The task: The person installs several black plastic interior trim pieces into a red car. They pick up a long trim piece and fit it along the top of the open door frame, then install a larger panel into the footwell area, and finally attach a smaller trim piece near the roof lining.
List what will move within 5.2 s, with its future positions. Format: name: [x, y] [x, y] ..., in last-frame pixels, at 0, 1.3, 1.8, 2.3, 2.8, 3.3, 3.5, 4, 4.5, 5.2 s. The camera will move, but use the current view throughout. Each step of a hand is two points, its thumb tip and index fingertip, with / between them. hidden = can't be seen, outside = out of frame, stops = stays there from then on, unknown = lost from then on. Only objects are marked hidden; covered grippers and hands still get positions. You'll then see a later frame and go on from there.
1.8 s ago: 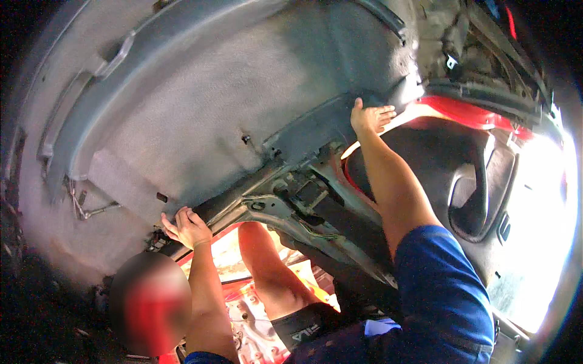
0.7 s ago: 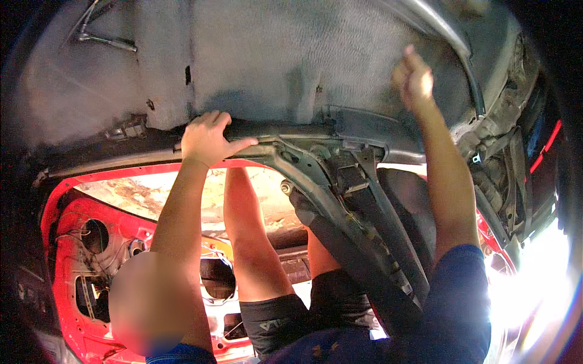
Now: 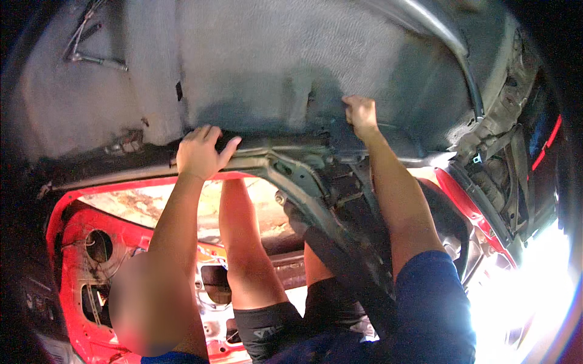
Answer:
dark grey plastic door sill trim panel: [383, 141] [376, 140] [380, 134] [373, 140] [371, 137] [367, 132] [367, 135] [413, 184] [429, 205] [454, 140]
left hand: [237, 139]/[216, 137] [325, 151]/[313, 120] [364, 159]/[361, 120] [346, 143]/[325, 123] [336, 118]/[327, 117] [330, 110]/[325, 111] [338, 112]/[331, 111] [385, 171]/[379, 164] [404, 241]/[394, 182] [306, 105]/[309, 93]
right hand: [347, 95]/[345, 101] [382, 135]/[393, 124] [376, 134]/[380, 117] [354, 114]/[367, 126] [378, 114]/[386, 129] [377, 107]/[388, 126] [380, 111]/[386, 122] [410, 136]/[424, 155] [416, 142]/[429, 165] [425, 109]/[428, 130]

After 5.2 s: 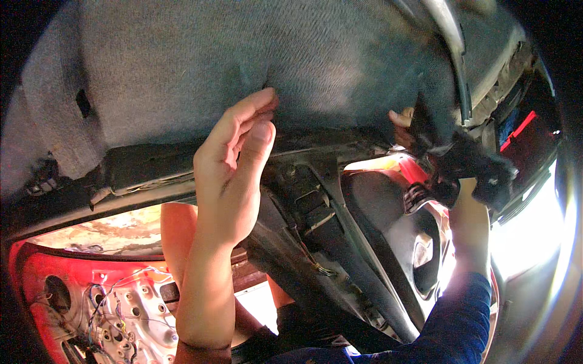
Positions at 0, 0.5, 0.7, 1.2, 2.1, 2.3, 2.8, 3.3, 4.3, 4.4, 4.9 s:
dark grey plastic door sill trim panel: [442, 150] [403, 79] [366, 95] [426, 100] [470, 89] [471, 89] [464, 91] [460, 97] [360, 130] [356, 131] [339, 134]
left hand: [267, 122]/[269, 95] [265, 146]/[252, 126] [306, 130]/[284, 65] [402, 13]/[419, 8] [452, 55]/[457, 45] [441, 51]/[448, 42] [431, 52]/[445, 45] [422, 55]/[443, 48] [281, 156]/[320, 134] [280, 156]/[319, 135] [280, 163]/[280, 120]
right hand: [412, 111]/[410, 133] [407, 75]/[401, 95] [389, 72]/[385, 81] [441, 100]/[440, 98] [352, 157]/[355, 138] [354, 168]/[354, 153] [359, 165]/[354, 150] [372, 172]/[372, 162] [381, 137]/[385, 123] [377, 129]/[381, 114] [354, 127]/[358, 114]

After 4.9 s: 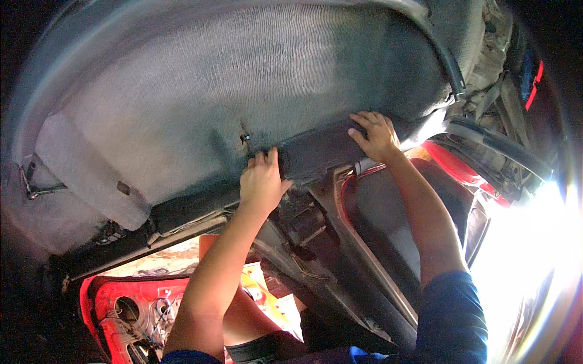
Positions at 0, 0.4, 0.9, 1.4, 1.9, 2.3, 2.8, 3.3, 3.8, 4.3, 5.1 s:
dark grey plastic door sill trim panel: [335, 146] [330, 147] [337, 152] [342, 146] [341, 146] [342, 148] [344, 148] [342, 143] [344, 127] [341, 130] [335, 126]
left hand: [285, 185]/[277, 150] [292, 187]/[275, 159] [317, 178]/[313, 150] [322, 185]/[314, 145] [327, 174]/[321, 134] [332, 177]/[325, 140] [332, 172]/[325, 143] [334, 160]/[316, 144] [328, 184]/[320, 162] unknown
right hand: [352, 133]/[355, 116] [353, 133]/[357, 119] [349, 97]/[356, 107] [355, 117]/[357, 119] [354, 137]/[358, 126] [342, 172]/[356, 134] [348, 165]/[354, 129] [352, 158]/[348, 128] [363, 146]/[354, 123] [354, 147]/[350, 121] [346, 147]/[350, 120]

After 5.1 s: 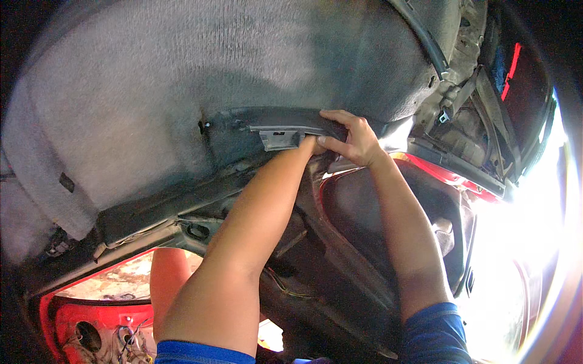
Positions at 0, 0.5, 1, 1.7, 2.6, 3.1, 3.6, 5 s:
dark grey plastic door sill trim panel: [310, 120] [310, 126] [308, 127] [305, 130] [307, 140] [314, 139] [307, 140] [318, 145]
right hand: [323, 142]/[326, 114] [321, 145]/[327, 117] [321, 142]/[329, 117] [319, 148]/[326, 121] [314, 164]/[319, 133] [322, 137]/[336, 129] [319, 139]/[326, 124] [342, 103]/[345, 123]

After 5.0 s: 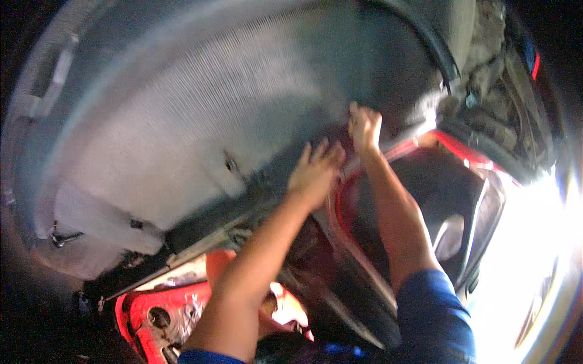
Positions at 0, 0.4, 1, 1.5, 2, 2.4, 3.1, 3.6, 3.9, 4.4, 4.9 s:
dark grey plastic door sill trim panel: [332, 146] [331, 152] [346, 162] [345, 153] [339, 154] [354, 154] [357, 157] [342, 154] [332, 149] stops
left hand: [337, 172]/[341, 150] [338, 179]/[326, 136] [342, 197]/[337, 150] [323, 185]/[314, 138] [220, 117]/[245, 82] [198, 123]/[220, 90] [203, 123]/[226, 91] [193, 125]/[213, 92] [197, 123]/[221, 90] [201, 114]/[228, 81] [210, 125]/[229, 92]
right hand: [351, 102]/[356, 121] [343, 95]/[351, 105] [365, 137]/[369, 142] [417, 133]/[418, 134] [427, 112]/[433, 123] [480, 141]/[481, 171] [490, 156]/[485, 176] [504, 164]/[495, 175] [507, 175]/[509, 189] [514, 163]/[509, 181] [527, 208]/[521, 202]

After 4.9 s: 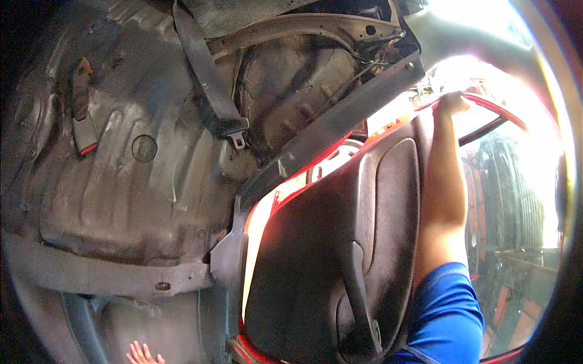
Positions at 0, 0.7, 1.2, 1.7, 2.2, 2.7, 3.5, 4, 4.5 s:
dark grey plastic door sill trim panel: [220, 300] [216, 301] [217, 311] [216, 310] [214, 313] [199, 338] stops
left hand: [159, 356]/[145, 344] [155, 353]/[140, 342] [155, 352]/[142, 340] [156, 347]/[142, 336] [150, 346]/[139, 337] [138, 344]/[131, 339] outside stops
right hand: [452, 82]/[439, 82] [402, 54]/[412, 67] [350, 103]/[382, 117] [227, 257]/[251, 242] [212, 279]/[237, 261] [131, 319]/[144, 324] [169, 282]/[175, 286] [158, 280]/[164, 284] [176, 296]/[179, 289]

